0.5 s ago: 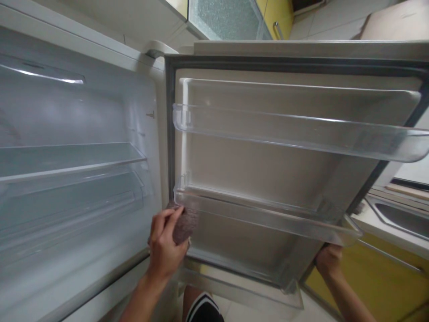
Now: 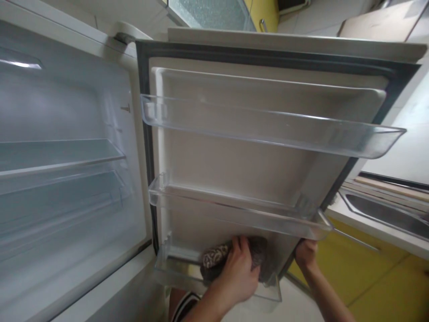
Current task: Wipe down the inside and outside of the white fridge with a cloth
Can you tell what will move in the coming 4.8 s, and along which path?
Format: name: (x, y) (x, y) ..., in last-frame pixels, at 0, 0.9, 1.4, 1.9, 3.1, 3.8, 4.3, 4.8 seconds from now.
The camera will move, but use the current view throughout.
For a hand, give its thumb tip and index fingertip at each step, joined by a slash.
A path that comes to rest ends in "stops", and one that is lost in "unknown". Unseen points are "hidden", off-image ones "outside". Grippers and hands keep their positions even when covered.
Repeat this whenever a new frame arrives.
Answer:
brown patterned cloth: (228, 257) (278, 239) (316, 226) (362, 138) (289, 125) (210, 109) (308, 119) (277, 114)
white fridge door with clear shelves: (245, 174) (240, 172) (238, 174) (244, 180) (237, 181) (239, 180) (238, 179) (236, 176)
left hand: (255, 270)/(247, 241) (252, 246)/(264, 225) (252, 212)/(238, 213) (251, 211)/(240, 211) (248, 213)/(235, 213) (250, 211)/(239, 212) stops

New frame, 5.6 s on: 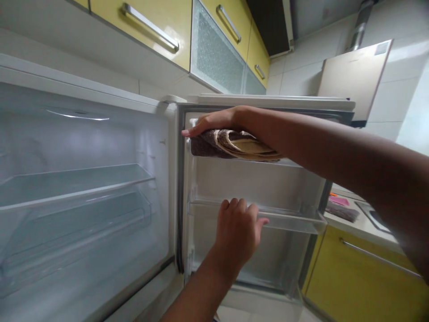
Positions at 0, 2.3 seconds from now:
left hand: (265, 221)/(254, 220) (239, 212)/(230, 207)

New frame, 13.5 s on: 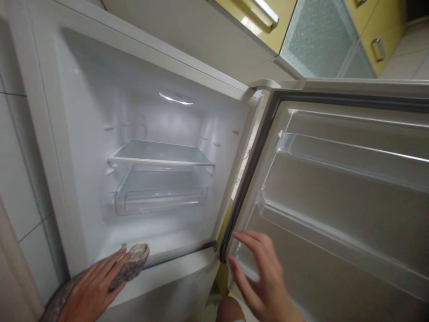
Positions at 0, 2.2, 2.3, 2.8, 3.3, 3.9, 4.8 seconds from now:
brown patterned cloth: (121, 268) (183, 283) (196, 284) (150, 257) (159, 238) (152, 269) (184, 244)
clear plastic fridge drawer: (160, 195) (160, 195) (160, 195) (148, 288) (144, 292) (148, 274) (154, 281)
left hand: (121, 275)/(129, 252) (160, 282)/(171, 257) (162, 272)/(169, 251) outside/(159, 303) outside outside/(148, 312) outside
right hand: (225, 256)/(226, 230) (177, 309)/(187, 253) (197, 267)/(203, 245) (154, 275)/(144, 254) (148, 235)/(151, 218) (149, 288)/(142, 277) (174, 232)/(174, 224)

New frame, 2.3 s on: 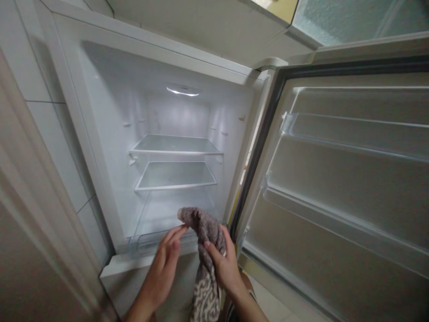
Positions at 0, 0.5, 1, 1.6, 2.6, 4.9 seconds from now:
brown patterned cloth: (207, 255) (170, 233) (176, 219) (172, 243) (199, 225) (151, 246)
clear plastic fridge drawer: (173, 219) (170, 253) (171, 259) (171, 246) (175, 252) (174, 247)
left hand: (179, 243)/(184, 228) (161, 292)/(179, 269) (162, 297)/(173, 289) (163, 284)/(171, 275) (171, 293)/(177, 285) (168, 284)/(168, 280)
right hand: (208, 241)/(213, 225) (174, 246)/(165, 230) (168, 216)/(169, 202) (171, 257)/(165, 248) (189, 215)/(189, 208) (148, 249)/(143, 233)

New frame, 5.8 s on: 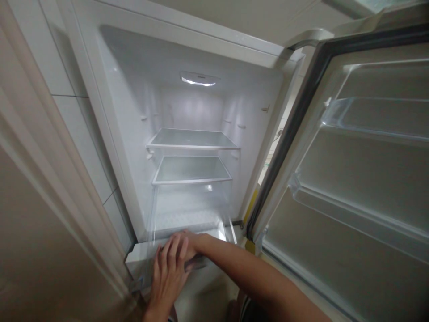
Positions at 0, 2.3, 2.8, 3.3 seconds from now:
brown patterned cloth: (188, 258) (191, 222) (224, 235) (211, 240)
right hand: (171, 261)/(170, 257) (174, 207)/(171, 204) (219, 213)/(218, 208) (207, 250)/(201, 238)

